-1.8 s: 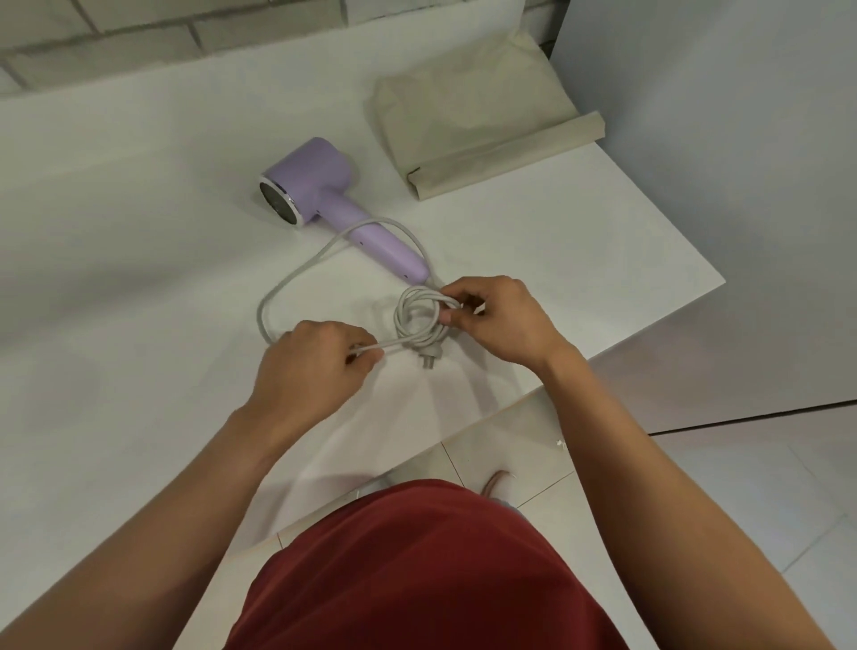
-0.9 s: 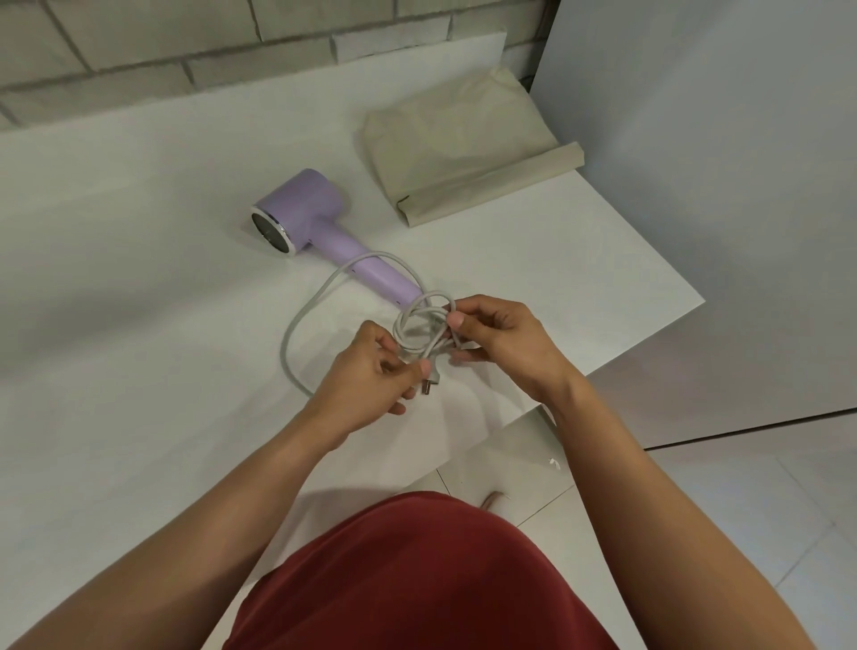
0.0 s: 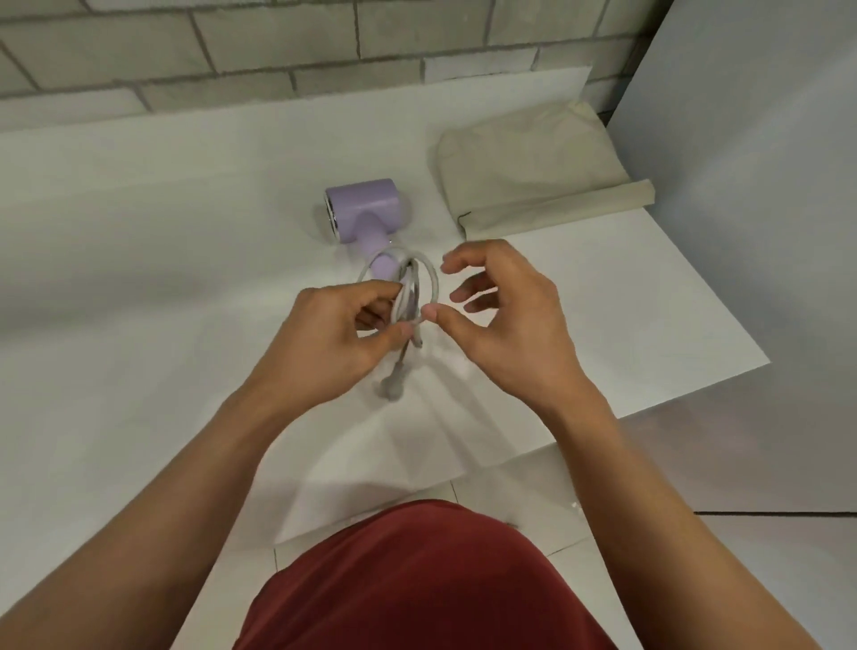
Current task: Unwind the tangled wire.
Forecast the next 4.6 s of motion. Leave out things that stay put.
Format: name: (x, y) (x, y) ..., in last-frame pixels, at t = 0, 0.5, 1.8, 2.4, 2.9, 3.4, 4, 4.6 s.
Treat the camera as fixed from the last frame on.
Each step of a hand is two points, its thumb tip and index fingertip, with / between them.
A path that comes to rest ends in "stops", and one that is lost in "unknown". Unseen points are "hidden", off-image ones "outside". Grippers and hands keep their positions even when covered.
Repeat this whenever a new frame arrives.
grey power cord with plug: (410, 302) (402, 277) (408, 260) (418, 254) (411, 263) (428, 239) (424, 259) (419, 253)
purple hair dryer: (370, 228) (364, 213) stops
left hand: (411, 328)/(415, 307) (400, 279)/(423, 272) (405, 255)/(429, 255) (397, 250)/(413, 263) (409, 257)/(421, 272) (420, 244)/(428, 252) (407, 263)/(408, 277) (415, 257)/(416, 270)
right hand: (431, 307)/(442, 277) (442, 260)/(444, 257) (475, 205)/(473, 185) (560, 198)/(565, 156) (431, 251)/(442, 245) (523, 153)/(521, 154) (554, 275)/(550, 215) (471, 214)/(469, 217)

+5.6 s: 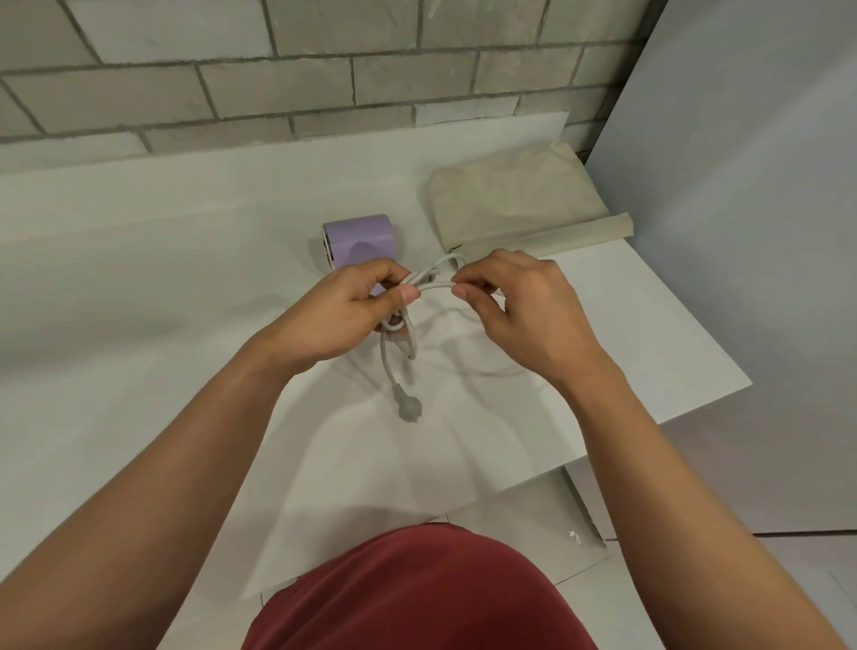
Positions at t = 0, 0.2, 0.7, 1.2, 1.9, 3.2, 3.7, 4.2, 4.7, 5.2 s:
grey power cord with plug: (422, 285) (425, 283) (423, 288) (432, 281) (434, 270) (460, 286) (462, 316) (460, 318) (454, 324) (464, 331)
purple hair dryer: (362, 247) (362, 247) (362, 247) (362, 247) (362, 247) (362, 247) (362, 247) (362, 247) (362, 247) (382, 253)
left hand: (416, 287)/(416, 300) (418, 297)/(412, 312) (414, 292)/(412, 307) (420, 290)/(429, 297) (410, 261)/(423, 272) (380, 297)/(396, 288) (410, 350)/(420, 332) (406, 362)/(415, 339) (438, 362)/(449, 342) (463, 312)/(468, 313)
right hand: (462, 284)/(461, 285) (499, 243)/(495, 246) (450, 297)/(444, 254) (472, 259)/(465, 255) (510, 239)/(502, 239) (628, 206)/(603, 216) (582, 305)/(582, 316) (574, 286)/(578, 275) (477, 316)/(463, 329) (502, 310)/(493, 311)

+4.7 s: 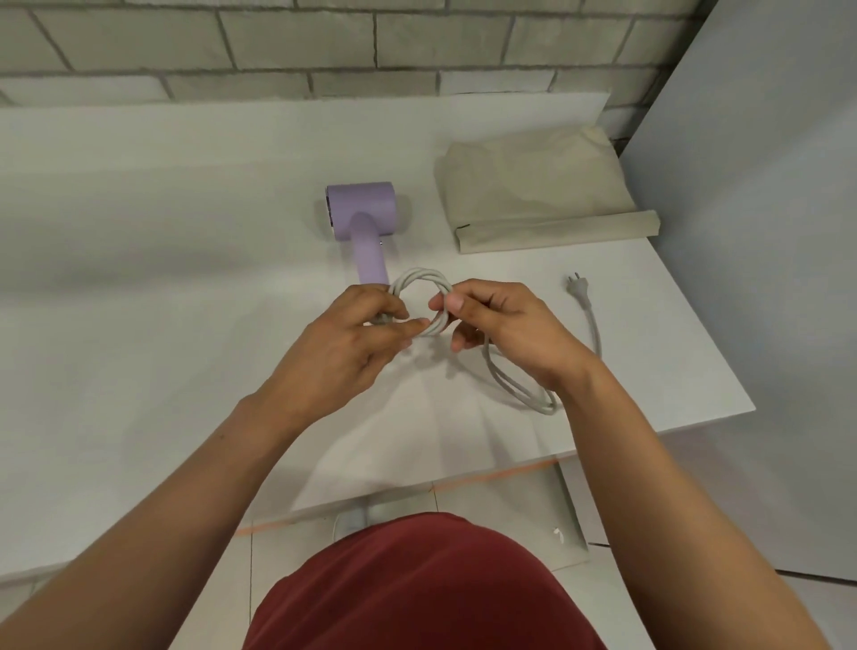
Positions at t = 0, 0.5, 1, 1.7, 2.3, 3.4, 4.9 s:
grey power cord with plug: (426, 302) (434, 310) (428, 317) (445, 327) (459, 315) (468, 306) (471, 292)
purple hair dryer: (363, 227) (364, 220) (371, 210) stops
left hand: (404, 338)/(420, 320) (435, 291)/(442, 292) (437, 298)/(439, 289) (427, 298)/(439, 320) (406, 256)/(425, 230) (447, 260)/(429, 275) (380, 217)/(385, 183)
right hand: (450, 297)/(436, 308) (474, 294)/(467, 294) (457, 322)/(457, 318) (464, 306)/(454, 289) (471, 305)/(461, 295) (471, 284)/(462, 291) (477, 276)/(482, 288)

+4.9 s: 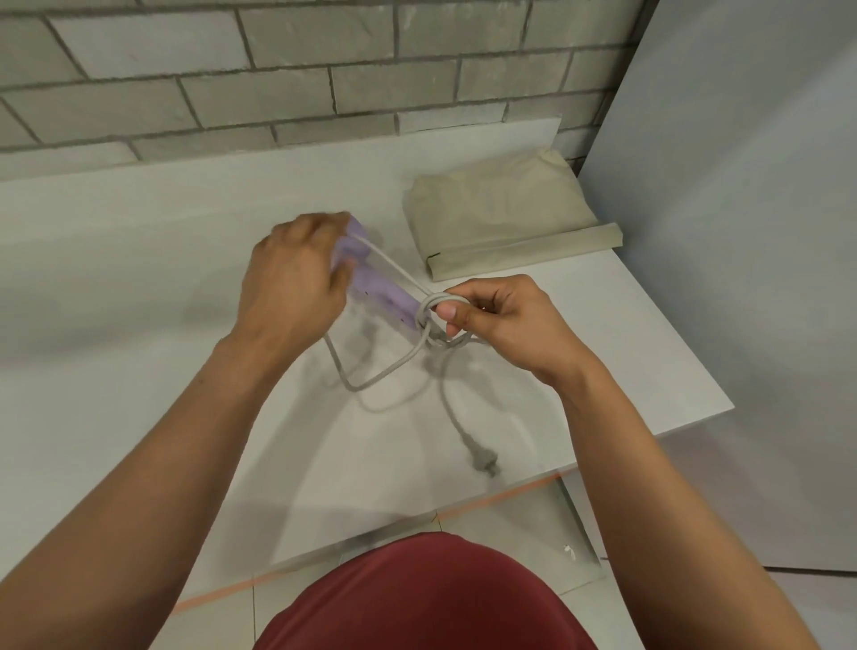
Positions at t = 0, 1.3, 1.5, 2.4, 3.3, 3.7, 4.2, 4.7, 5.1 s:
grey power cord with plug: (437, 323) (439, 323) (436, 318) (437, 317) (446, 319) (452, 323) (459, 318) (449, 321) (444, 327)
left hand: (343, 259)/(346, 225) (390, 246)/(398, 243) (365, 225)/(376, 223) (373, 222)/(380, 229) (389, 229)/(403, 224) (290, 246)/(324, 243) (327, 347)/(346, 346) (443, 320)/(459, 306) (441, 307)/(439, 305)
right hand: (439, 307)/(443, 320) (455, 293)/(443, 301) (445, 291)/(435, 301) (447, 292)/(434, 296) (462, 292)/(450, 277) (479, 291)/(464, 284) (495, 283)/(477, 279) (481, 293)/(462, 288) (456, 342)/(451, 296)

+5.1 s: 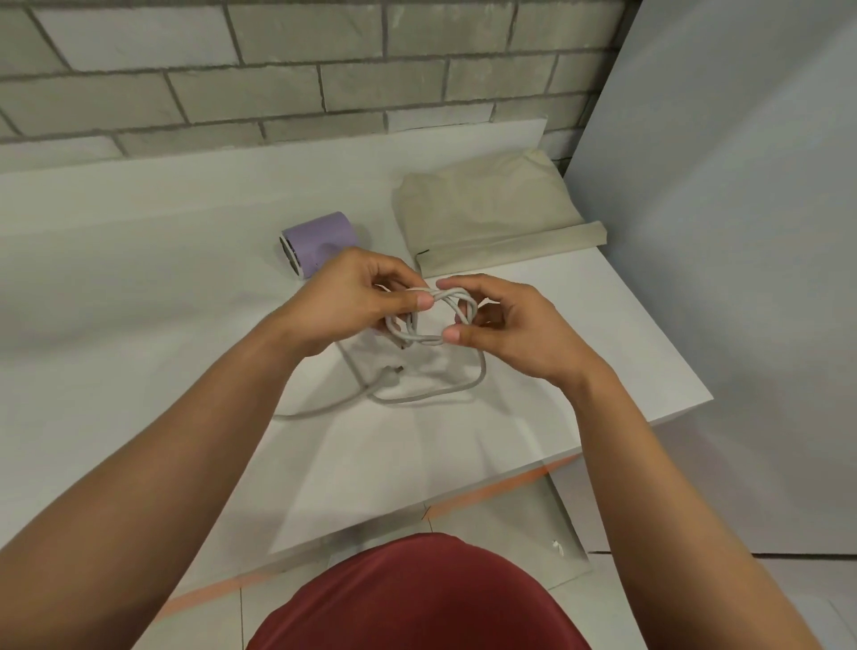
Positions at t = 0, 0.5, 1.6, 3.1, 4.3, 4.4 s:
grey power cord with plug: (433, 319) (432, 327) (425, 315) (434, 305) (444, 300) (444, 300)
left hand: (429, 299)/(427, 298) (404, 283)/(420, 250) (373, 241)/(377, 195) (378, 181)/(378, 197) (310, 173)/(312, 185) (288, 177)/(288, 190)
right hand: (445, 334)/(440, 289) (449, 317)/(444, 317) (433, 303)/(422, 300) (447, 292)/(436, 281) (457, 284)/(444, 274) (455, 284)/(442, 274)

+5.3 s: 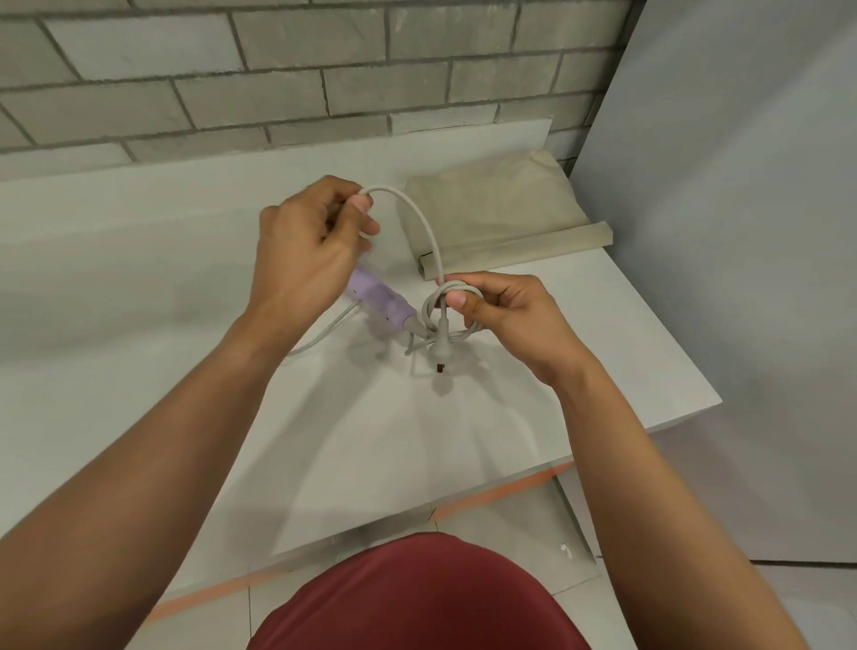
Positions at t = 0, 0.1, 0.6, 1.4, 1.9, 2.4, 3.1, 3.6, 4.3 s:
grey power cord with plug: (442, 308) (440, 310) (444, 320) (458, 308) (425, 318) (398, 326) (409, 316) (407, 305) (420, 298)
purple hair dryer: (371, 291) (371, 291) (371, 291) (371, 291) (371, 291) (315, 262) (319, 256) stops
left hand: (357, 197)/(372, 207) (363, 196)/(376, 206) (421, 283)/(416, 278) (328, 379)/(330, 372) (401, 398)/(398, 362) (393, 355)/(379, 339) (394, 308)/(398, 303) (394, 284)/(404, 282) (397, 291)/(392, 297)
right hand: (453, 296)/(441, 286) (447, 297)/(434, 284) (449, 305)/(433, 295) (484, 279)/(476, 272) (433, 291)/(424, 278) (407, 299)/(408, 290) (428, 304)/(445, 266) (440, 287)/(440, 276) (460, 272)/(454, 272)

